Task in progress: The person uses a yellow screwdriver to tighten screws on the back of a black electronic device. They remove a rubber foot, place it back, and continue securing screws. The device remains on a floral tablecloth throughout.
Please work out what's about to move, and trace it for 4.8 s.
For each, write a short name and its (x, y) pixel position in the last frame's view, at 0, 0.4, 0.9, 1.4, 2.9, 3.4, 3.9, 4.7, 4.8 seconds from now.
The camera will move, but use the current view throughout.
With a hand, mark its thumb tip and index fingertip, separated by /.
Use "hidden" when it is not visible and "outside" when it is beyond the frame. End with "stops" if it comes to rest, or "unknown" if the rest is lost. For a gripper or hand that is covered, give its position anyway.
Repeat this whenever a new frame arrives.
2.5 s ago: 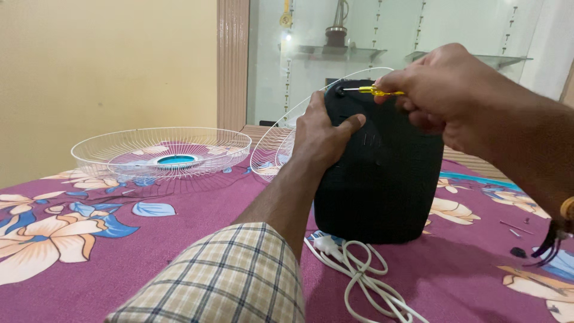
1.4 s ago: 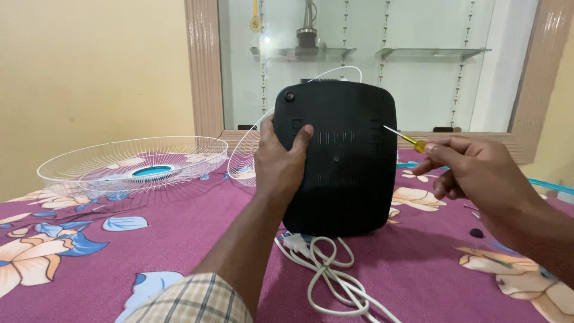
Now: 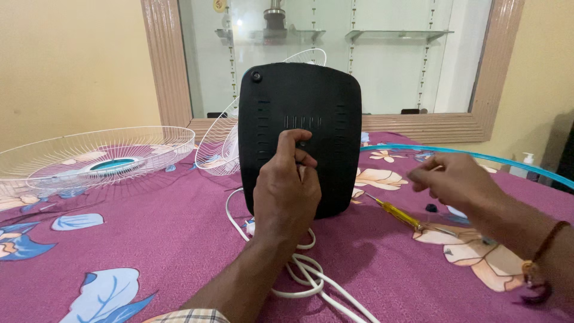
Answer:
black rubber foot: (431, 208) (431, 208) (431, 208) (430, 202) hidden (410, 171) (398, 151) (406, 153) (406, 153)
small metal screw: hidden hidden hidden hidden hidden (445, 161) (421, 150) (411, 154) (410, 154)
left hand: (304, 164)/(304, 137) (327, 154)/(327, 128) (425, 191)/(426, 173) (426, 209)/(425, 201) (442, 157)/(434, 151) (415, 177)/(407, 171) (404, 155)/(396, 146) (407, 155)/(402, 146) (407, 156)/(402, 147)
right hand: (410, 179)/(414, 183) (459, 156)/(451, 166) (487, 167)/(482, 175) (498, 197)/(497, 196) (479, 189)/(483, 194) (461, 162)/(456, 164) (435, 152)/(430, 147) (417, 157)/(416, 156) (417, 158)/(414, 156)

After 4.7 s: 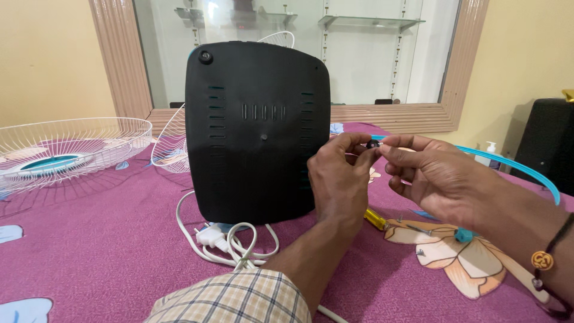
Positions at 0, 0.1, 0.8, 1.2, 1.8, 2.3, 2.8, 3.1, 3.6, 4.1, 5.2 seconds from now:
black rubber foot: (372, 144) (372, 144) (375, 146) (378, 146) (379, 151) (384, 153) (384, 162) (382, 166) (383, 160) (383, 155) hidden
left hand: (374, 146)/(369, 137) (375, 147)/(370, 138) (374, 150)/(372, 141) (374, 156)/(375, 143) (379, 155)/(376, 154) (383, 159)/(381, 161) (382, 164)/(380, 167) (380, 168)/(374, 166) (381, 163)/(376, 160) (383, 153)/(380, 150) (383, 161)/(389, 161)
right hand: (386, 148)/(385, 147) (386, 149)/(383, 146) (382, 149)/(388, 144) (385, 147)/(382, 145) (389, 152)/(385, 148) (394, 152)/(390, 153) (394, 161)/(389, 164) (393, 170)/(384, 177) (391, 163)/(383, 169) (391, 159)/(391, 160) (385, 169)/(390, 172)

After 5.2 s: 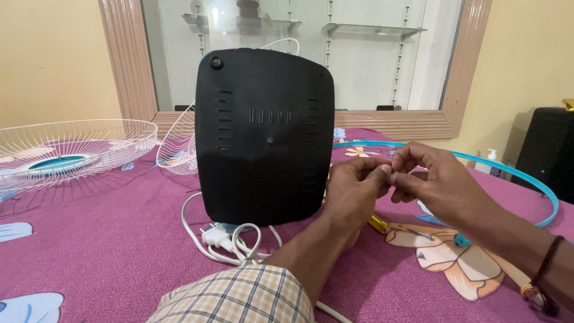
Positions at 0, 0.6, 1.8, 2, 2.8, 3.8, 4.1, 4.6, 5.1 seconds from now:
black rubber foot: hidden (390, 169) (376, 173) (377, 169) (386, 161) (392, 162) (397, 162) (395, 153) (413, 133)
small metal screw: hidden hidden (395, 224) (395, 211) (392, 159) (394, 161) (399, 157) hidden hidden
left hand: (387, 166)/(392, 167) (385, 164)/(391, 166) (373, 174)/(378, 166) (373, 171)/(378, 163) (382, 163)/(383, 156) (385, 163)/(392, 158) (391, 166)/(397, 163) (387, 151)/(397, 149) (403, 130)/(404, 135)
right hand: (388, 175)/(393, 177) (398, 165)/(396, 172) (396, 226)/(398, 225) (400, 191)/(400, 196) (401, 162)/(395, 156) (397, 168)/(397, 164) (399, 167)/(401, 165) (402, 159)/(395, 157) (422, 135)/(416, 129)

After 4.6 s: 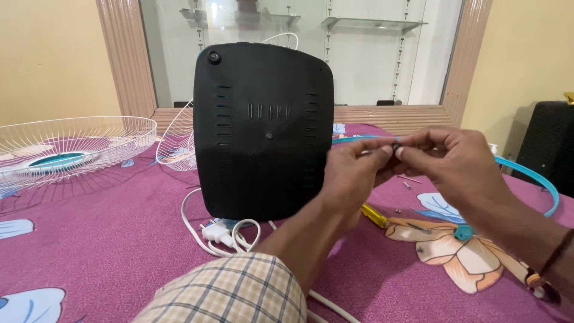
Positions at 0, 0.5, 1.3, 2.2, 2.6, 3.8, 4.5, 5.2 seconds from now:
table fan with black base: (267, 135) (267, 135) (267, 135) (260, 139) (256, 139) (266, 136) stops
black rubber foot: (396, 147) (415, 126) (396, 124) (326, 93) (297, 81) (305, 57) (304, 55) (300, 56)
left hand: (388, 145)/(398, 144) (404, 123)/(405, 129) (325, 50)/(319, 49) (305, 83)/(281, 48) (288, 93)/(266, 52) (233, 122)/(237, 130) (235, 122)/(235, 128) (236, 127)/(236, 131)
right hand: (403, 153)/(396, 151) (423, 129)/(417, 123) (401, 128)/(395, 131) (337, 96)/(334, 98) (311, 86)/(307, 88) (314, 64)/(317, 66) (315, 60)/(322, 62) (311, 52)/(310, 64)

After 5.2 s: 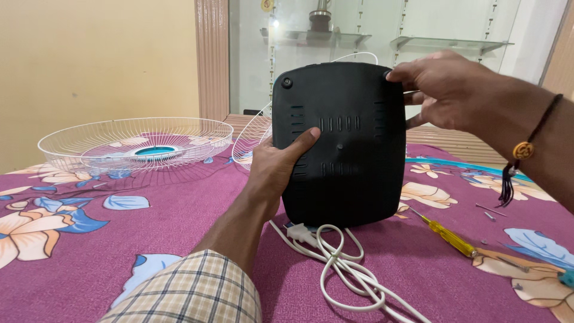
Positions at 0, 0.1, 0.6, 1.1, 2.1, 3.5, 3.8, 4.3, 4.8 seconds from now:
yellow screwdriver: (443, 232) (443, 232) (443, 232) (443, 232) (444, 232) (442, 84) (436, 100) (430, 99) (430, 98)
table fan with black base: (340, 146) (340, 145) (335, 147) (331, 146) (325, 148) (329, 150) stops
black rubber foot: (387, 75) (387, 75) (386, 76) (375, 74) stops
left hand: (316, 137)/(309, 140) (316, 134)/(309, 136) (362, 85)/(334, 14) (366, 90)/(328, 67) (361, 84)/(316, 62) (373, 72)/(323, 67) (370, 73)/(322, 64) (372, 75)/(324, 66) (373, 75)/(324, 68)
right hand: (391, 71)/(387, 81) (389, 72)/(386, 82) (387, 75)/(384, 82) (412, 113)/(405, 122) (433, 242)/(438, 230) (449, 79)/(434, 63) (438, 94)/(429, 87) (420, 99)/(417, 85) (422, 90)/(418, 86)

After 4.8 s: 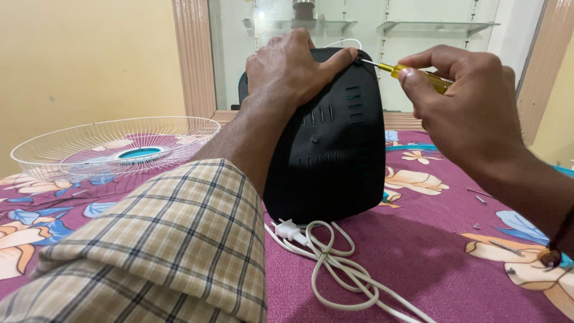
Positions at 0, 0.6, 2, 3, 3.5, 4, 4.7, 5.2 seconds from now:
yellow screwdriver: (411, 74) (414, 55) (415, 81) (409, 70) (406, 60) (398, 73) (437, 50) (420, 70)
left hand: (357, 58)/(307, 54) (360, 69)/(314, 58) (358, 70)/(314, 52) (358, 68)/(312, 56) (362, 70)/(315, 52) (364, 73)/(317, 53) (360, 65)/(315, 53) (364, 67)/(316, 53)
right hand: (406, 71)/(402, 66) (396, 49)/(395, 38) (415, 66)/(412, 79) (403, 78)/(393, 60) (396, 61)/(394, 53) (413, 66)/(417, 72) (437, 55)/(436, 38) (412, 73)/(416, 59)

